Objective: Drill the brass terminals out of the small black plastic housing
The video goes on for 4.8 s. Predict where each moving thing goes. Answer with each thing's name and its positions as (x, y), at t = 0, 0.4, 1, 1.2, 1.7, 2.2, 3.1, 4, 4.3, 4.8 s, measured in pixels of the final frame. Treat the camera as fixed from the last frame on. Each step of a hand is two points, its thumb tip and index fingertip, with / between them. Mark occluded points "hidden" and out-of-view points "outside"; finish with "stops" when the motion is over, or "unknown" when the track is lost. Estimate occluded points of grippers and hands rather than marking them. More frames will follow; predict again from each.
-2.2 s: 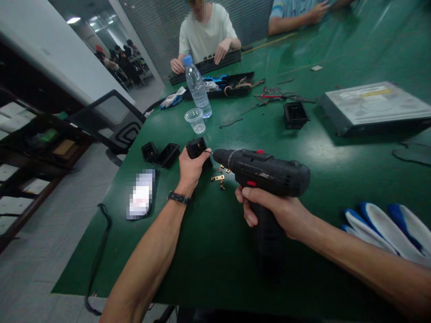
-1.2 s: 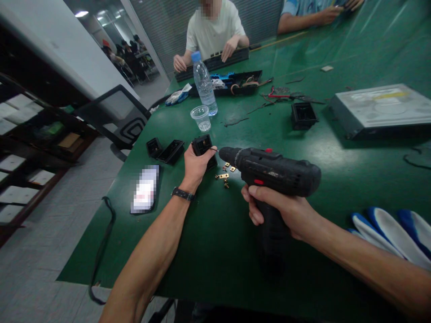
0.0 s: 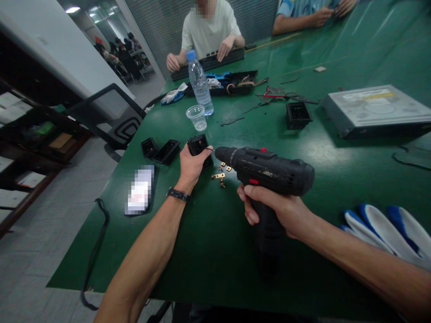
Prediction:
black cordless drill: (265, 179) (266, 177) (270, 173) (269, 172) (259, 169) (263, 172) (263, 180) (270, 183) (268, 182) (271, 174)
right hand: (246, 191)/(244, 200) (246, 189)/(242, 199) (254, 181)/(241, 188) (254, 181)/(241, 182) (253, 179)/(239, 176) (255, 180)/(239, 177) (249, 194)/(237, 197) (250, 200)/(238, 202) (249, 200)/(239, 203) (252, 189)/(245, 195)

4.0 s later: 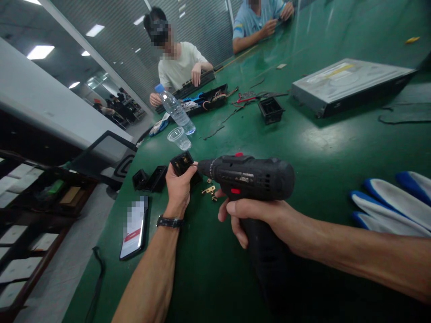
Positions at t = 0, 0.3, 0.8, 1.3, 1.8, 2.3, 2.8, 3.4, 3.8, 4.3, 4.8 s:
black cordless drill: (248, 184) (247, 184) (247, 174) (246, 174) (247, 171) (248, 173) (248, 176) (249, 175) stops
right hand: (229, 210)/(220, 215) (230, 209)/(221, 216) (231, 196)/(228, 205) (232, 205)/(235, 213) (232, 199)/(230, 207) (234, 202)/(233, 206) (234, 211)/(231, 213) (233, 205)/(236, 213) (235, 206)/(239, 217) stops

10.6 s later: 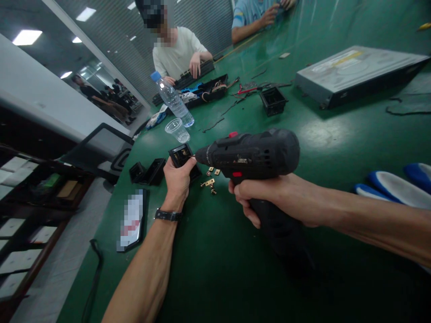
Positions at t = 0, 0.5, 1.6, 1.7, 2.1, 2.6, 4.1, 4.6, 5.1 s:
black cordless drill: (251, 166) (249, 166) hidden hidden hidden hidden (231, 259) hidden hidden
small black plastic housing: (181, 156) (182, 156) outside outside outside (162, 220) (155, 209) (154, 222) (153, 242)
left hand: (197, 158)/(188, 154) (196, 158)/(188, 155) outside/(120, 313) outside outside (181, 229)/(175, 212) (166, 209)/(161, 200) unknown

